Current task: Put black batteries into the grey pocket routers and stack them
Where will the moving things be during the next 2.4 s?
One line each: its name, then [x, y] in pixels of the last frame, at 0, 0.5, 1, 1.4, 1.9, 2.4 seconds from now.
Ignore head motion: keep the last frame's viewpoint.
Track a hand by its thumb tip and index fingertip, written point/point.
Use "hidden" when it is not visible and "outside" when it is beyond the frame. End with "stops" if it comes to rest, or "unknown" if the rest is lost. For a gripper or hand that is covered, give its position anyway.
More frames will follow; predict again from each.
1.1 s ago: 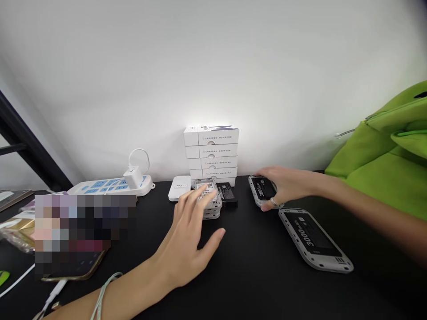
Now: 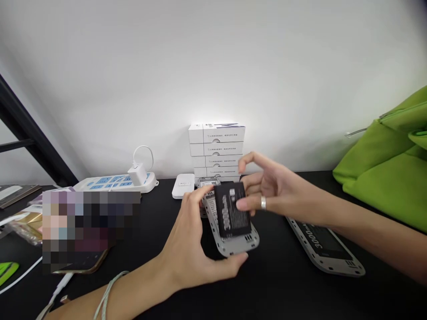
grey pocket router: [230, 226] [212, 191] [210, 188] [212, 187] [212, 187] hidden
black 3000mAh battery: [232, 210] [233, 190] stops
grey pocket router: [324, 244] [324, 244] [324, 244] [257, 254] [245, 245] [213, 193]
black 3000mAh battery: [322, 239] [322, 239] [322, 239] [256, 248] [261, 243] [248, 188]
left hand: [237, 253]/[213, 186] [213, 206]/[209, 182] [208, 203]/[200, 173] outside/[246, 218] [250, 283]/[233, 203] [215, 206]/[198, 171]
right hand: [241, 207]/[244, 176] [231, 189]/[242, 188] [326, 263]/[278, 198] [253, 304]/[244, 243] [251, 270]/[259, 229] [244, 190]/[248, 180]

